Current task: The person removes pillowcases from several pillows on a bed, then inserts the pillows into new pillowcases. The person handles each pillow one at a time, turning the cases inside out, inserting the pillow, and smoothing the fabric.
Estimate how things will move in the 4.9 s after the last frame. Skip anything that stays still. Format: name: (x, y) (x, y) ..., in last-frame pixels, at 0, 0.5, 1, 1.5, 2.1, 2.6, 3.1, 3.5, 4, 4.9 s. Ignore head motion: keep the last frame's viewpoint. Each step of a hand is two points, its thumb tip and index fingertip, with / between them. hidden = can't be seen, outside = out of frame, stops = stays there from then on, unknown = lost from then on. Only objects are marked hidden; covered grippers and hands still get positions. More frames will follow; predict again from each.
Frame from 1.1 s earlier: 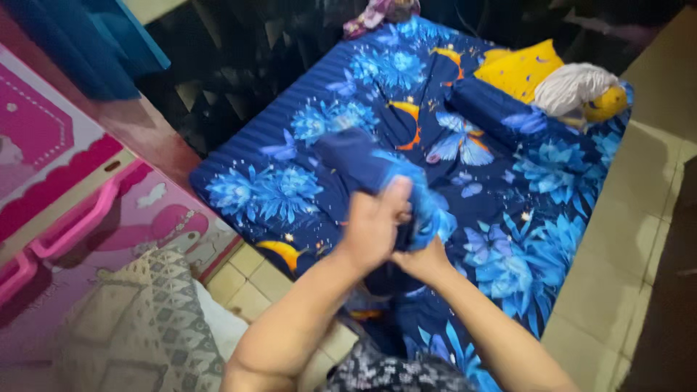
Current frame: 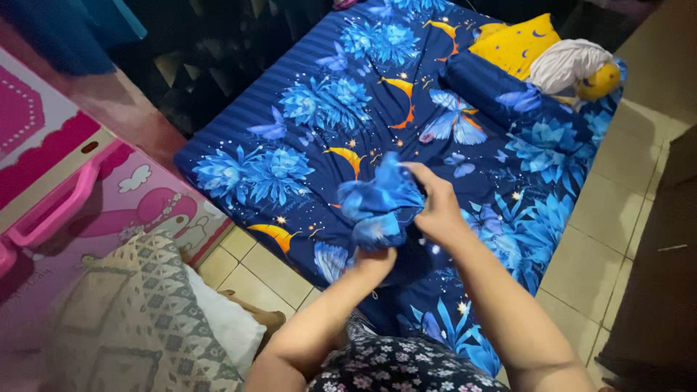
blue floral bolster pillowcase: (383, 218) (361, 230) (371, 236) (411, 208) (436, 81) (361, 216) (338, 258) (348, 256) (354, 244) hidden
beige bolster pillow: hidden hidden hidden hidden (387, 250) (459, 229) (470, 230) (485, 223) (467, 216) (244, 269)
left hand: (402, 234)/(384, 214) (331, 227)/(330, 212) (331, 238)/(342, 223) (362, 187)/(361, 187) outside (321, 194)/(330, 199) (337, 247)/(340, 254) (350, 267)/(352, 275) (389, 226)/(384, 241) (113, 309)/(104, 279)
right hand: (404, 209)/(402, 177) (427, 248)/(423, 233) (437, 226)/(432, 212) (500, 159)/(492, 148) (416, 184)/(437, 168) (432, 246)/(438, 236) (420, 261)/(434, 274) (423, 243)/(428, 243) (498, 202)/(498, 187) (261, 328)/(248, 284)

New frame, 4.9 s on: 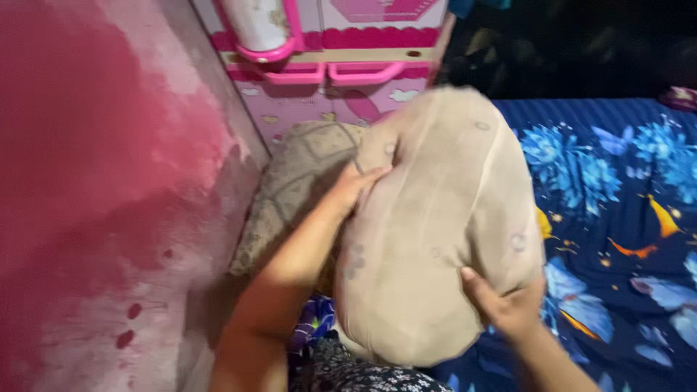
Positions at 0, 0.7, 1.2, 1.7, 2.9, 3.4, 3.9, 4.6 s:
blue floral bolster pillowcase: hidden (519, 311) (519, 311) (519, 311) (536, 317) (422, 309) (296, 315) (289, 320)
beige bolster pillow: (441, 223) (314, 191) (313, 186) (306, 182) stops
left hand: (387, 167)/(387, 147) (302, 186)/(278, 159) (353, 198)/(339, 165) (383, 222)/(377, 194) (433, 347)/(430, 321) (394, 315)/(386, 305) (264, 307)/(261, 306) (335, 306)/(339, 301)
right hand: (466, 271)/(487, 237) (328, 240)/(332, 244) (378, 232)/(380, 234) (427, 264)/(426, 266) (522, 348)/(519, 344) (440, 342)/(436, 332) (389, 347)/(386, 339) (394, 361)/(392, 351)

